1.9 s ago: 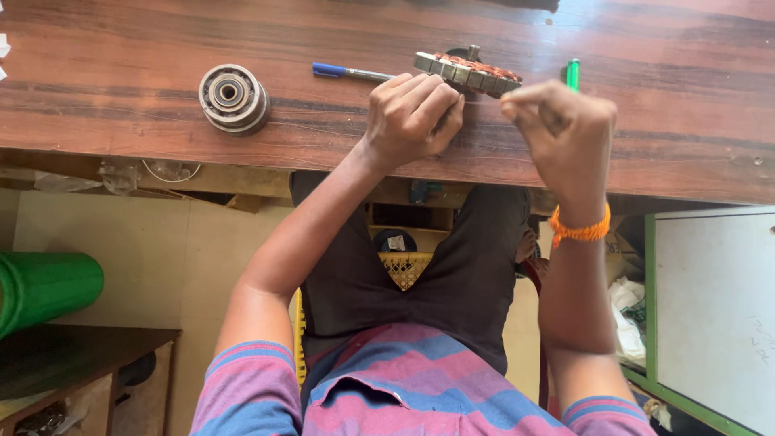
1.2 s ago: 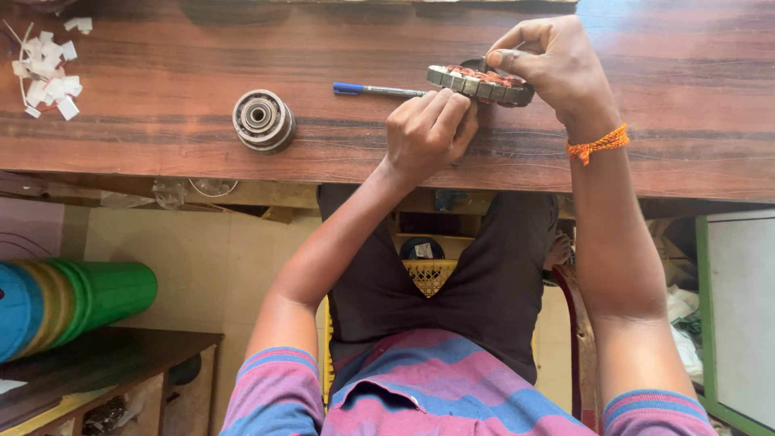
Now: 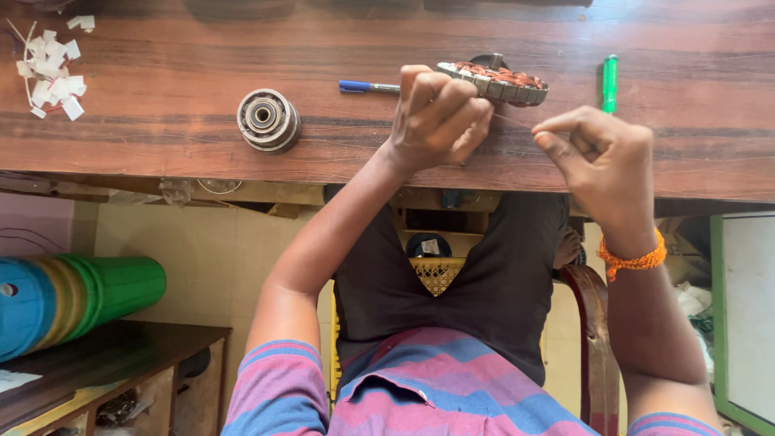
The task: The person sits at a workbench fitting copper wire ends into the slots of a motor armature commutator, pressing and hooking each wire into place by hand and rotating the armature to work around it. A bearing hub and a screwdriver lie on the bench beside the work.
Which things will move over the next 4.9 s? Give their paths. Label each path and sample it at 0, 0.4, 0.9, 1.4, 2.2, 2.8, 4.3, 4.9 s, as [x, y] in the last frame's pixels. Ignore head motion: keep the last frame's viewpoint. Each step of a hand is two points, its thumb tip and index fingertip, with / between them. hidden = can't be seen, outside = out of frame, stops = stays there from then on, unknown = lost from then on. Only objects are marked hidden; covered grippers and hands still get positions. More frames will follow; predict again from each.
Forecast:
copper-wound motor armature: [492, 82] [489, 83] [498, 87] [493, 91] [493, 82] [495, 85] hidden [509, 77]
thin copper wire: [513, 121] [514, 115] [514, 106] [515, 97] [503, 110] hidden hidden hidden
left hand: [489, 109]/[477, 111] [473, 100]/[461, 101] [490, 116]/[497, 91] [495, 111]/[498, 63] [477, 107]/[468, 109] [488, 111]/[489, 91] [532, 91]/[549, 62] [485, 98]/[485, 88]
right hand: [538, 131]/[539, 129] [505, 53]/[505, 51] [513, 53]/[511, 52] [526, 112]/[529, 105] [524, 110]/[526, 108] [512, 53]/[506, 49] [613, 115]/[602, 107] [536, 41]/[556, 44]

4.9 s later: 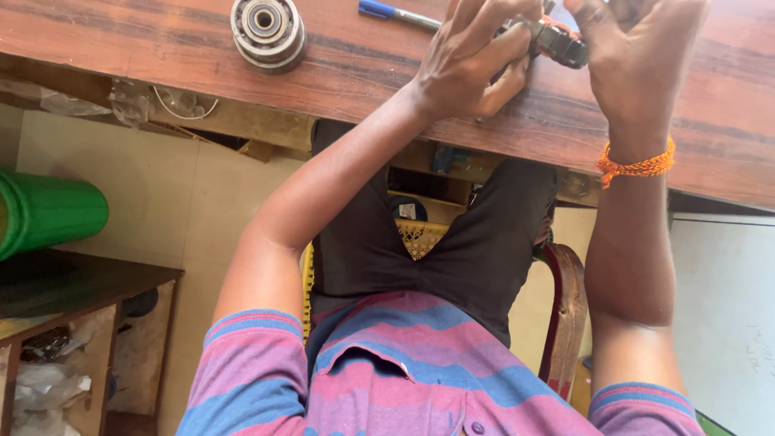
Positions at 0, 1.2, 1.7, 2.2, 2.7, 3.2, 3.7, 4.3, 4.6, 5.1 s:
copper-wound motor armature: [545, 34] [551, 40] [541, 37] [528, 30] [541, 41] [541, 43] [543, 41] [534, 34] [520, 41] [534, 44]
left hand: [512, 54]/[517, 42] [540, 65]/[540, 37] [527, 63]/[520, 57] [510, 46]/[501, 39] [543, 64]/[564, 4] [543, 61]/[569, 32] [546, 64]/[566, 41] [515, 69]/[502, 72] [509, 59]/[495, 57] [521, 69]/[513, 57]
right hand: outside/[603, 6] [540, 82]/[544, 85] [562, 94]/[564, 88] [558, 5]/[554, 2] [589, 17]/[595, 16] [554, 69]/[554, 71] [535, 78]/[536, 76] [554, 88]/[556, 81] [562, 38]/[570, 39] [560, 0]/[563, 4]

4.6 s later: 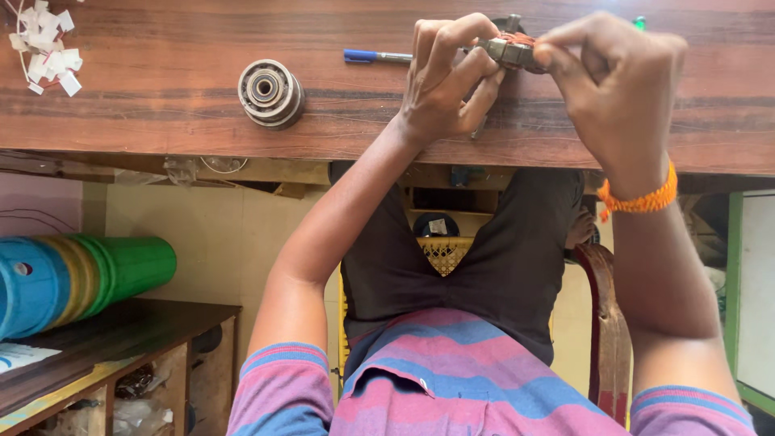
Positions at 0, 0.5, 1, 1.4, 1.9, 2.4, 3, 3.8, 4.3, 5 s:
copper-wound motor armature: [506, 51] [521, 51] [522, 55] [527, 52] [513, 47] [501, 48] [520, 51] [513, 44] [500, 50] [522, 55]
thin copper wire: hidden hidden [544, 60] hidden hidden hidden hidden [522, 102] hidden hidden
left hand: [498, 70]/[484, 72] [513, 77]/[501, 68] [522, 75]/[526, 43] [524, 73]/[529, 36] [515, 88]/[513, 87] [489, 69]/[475, 71] [521, 71]/[513, 29] [518, 78]/[511, 77] [495, 68]/[489, 63] [526, 77]/[507, 53]
right hand: [543, 43]/[551, 42] [540, 4]/[544, 7] [554, 64]/[558, 61] [527, 85]/[529, 80] [525, 113]/[532, 112] [529, 25]/[528, 28] [562, 20]/[559, 11] [534, 101]/[537, 101] [523, 23]/[525, 21] [563, 28]/[567, 25]

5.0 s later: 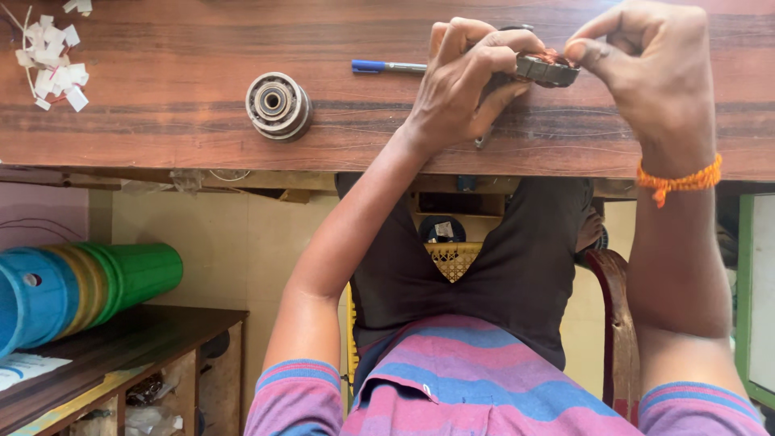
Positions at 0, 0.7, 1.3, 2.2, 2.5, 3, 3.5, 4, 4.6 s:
copper-wound motor armature: [529, 68] [518, 60] [505, 63] [528, 66] [529, 63] [520, 60] [518, 59] [521, 65] [531, 66]
left hand: [533, 89]/[515, 66] [525, 100]/[530, 92] [491, 82]/[482, 78] [533, 87]/[533, 57] [535, 86]/[534, 60] [526, 109]/[537, 101] [507, 85]/[491, 89] [517, 88]/[509, 81] [532, 88]/[536, 49]
right hand: [570, 41]/[574, 38] [529, 123]/[534, 124] [527, 33]/[529, 36] [563, 49]/[564, 46] [560, 68]/[568, 67] [551, 121]/[548, 124] [543, 75]/[547, 73] [529, 24]/[525, 25] [558, 83]/[559, 85]

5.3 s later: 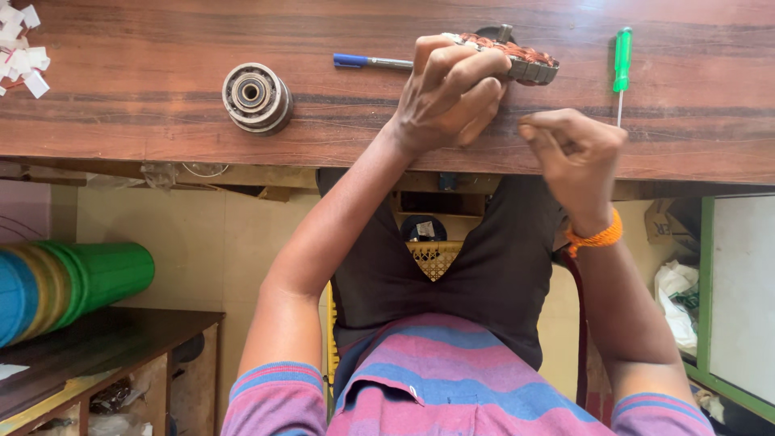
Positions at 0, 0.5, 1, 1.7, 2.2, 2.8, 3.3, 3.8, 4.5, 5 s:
thin copper wire: [513, 116] hidden hidden [539, 42] hidden hidden hidden [512, 113] [505, 37] [542, 48]
left hand: [498, 87]/[487, 94] [484, 76]/[473, 74] [486, 80]/[479, 75] [508, 93]/[503, 43] [509, 85]/[510, 56] [500, 81]/[515, 48] [503, 92]/[526, 62] [489, 89]/[480, 86] [482, 86]/[475, 83] [502, 87]/[493, 47]
right hand: [527, 123]/[529, 121] [516, 24]/[514, 23] [510, 22]/[506, 23] [555, 33]/[554, 32] [518, 98]/[521, 92] [497, 102]/[498, 93] [503, 116]/[494, 107] [529, 115]/[530, 112] [520, 32]/[517, 30] [552, 39]/[554, 36]

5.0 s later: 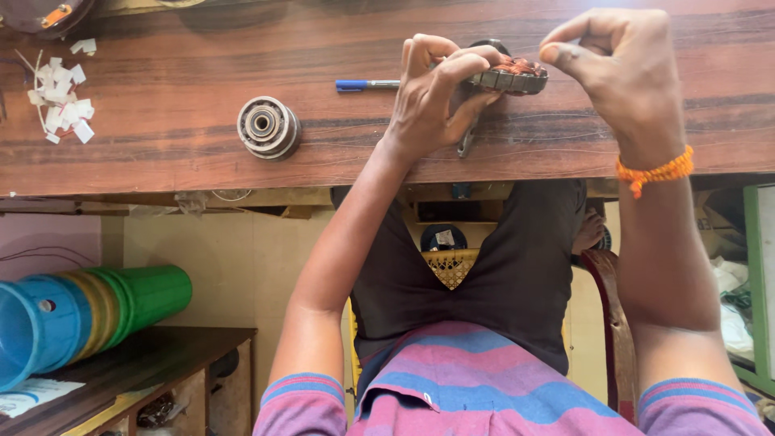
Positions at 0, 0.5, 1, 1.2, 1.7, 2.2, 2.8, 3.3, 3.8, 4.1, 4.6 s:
copper-wound motor armature: [498, 76] [498, 76] [501, 61] [498, 62] [492, 64] [509, 67] [505, 62] [496, 66] [509, 69] stops
thin copper wire: [533, 56] [528, 84] [524, 109] [522, 118] hidden hidden hidden hidden hidden hidden hidden
left hand: [500, 96]/[484, 60] [500, 96]/[497, 61] [507, 99]/[513, 89] [499, 86]/[490, 96] [492, 84]/[481, 89] [507, 84]/[505, 63] [511, 91]/[509, 93] [490, 82]/[481, 84] [520, 91]/[494, 84] [514, 91]/[509, 75] [496, 92]/[488, 93]
right hand: [542, 47]/[544, 43] [508, 109]/[508, 100] [507, 139]/[505, 131] [539, 126]/[537, 122] [516, 26]/[513, 29] [557, 52]/[559, 47] [534, 120]/[537, 117] [515, 33]/[516, 35] [550, 44]/[554, 41] [535, 93]/[541, 92] [550, 97]/[551, 94]

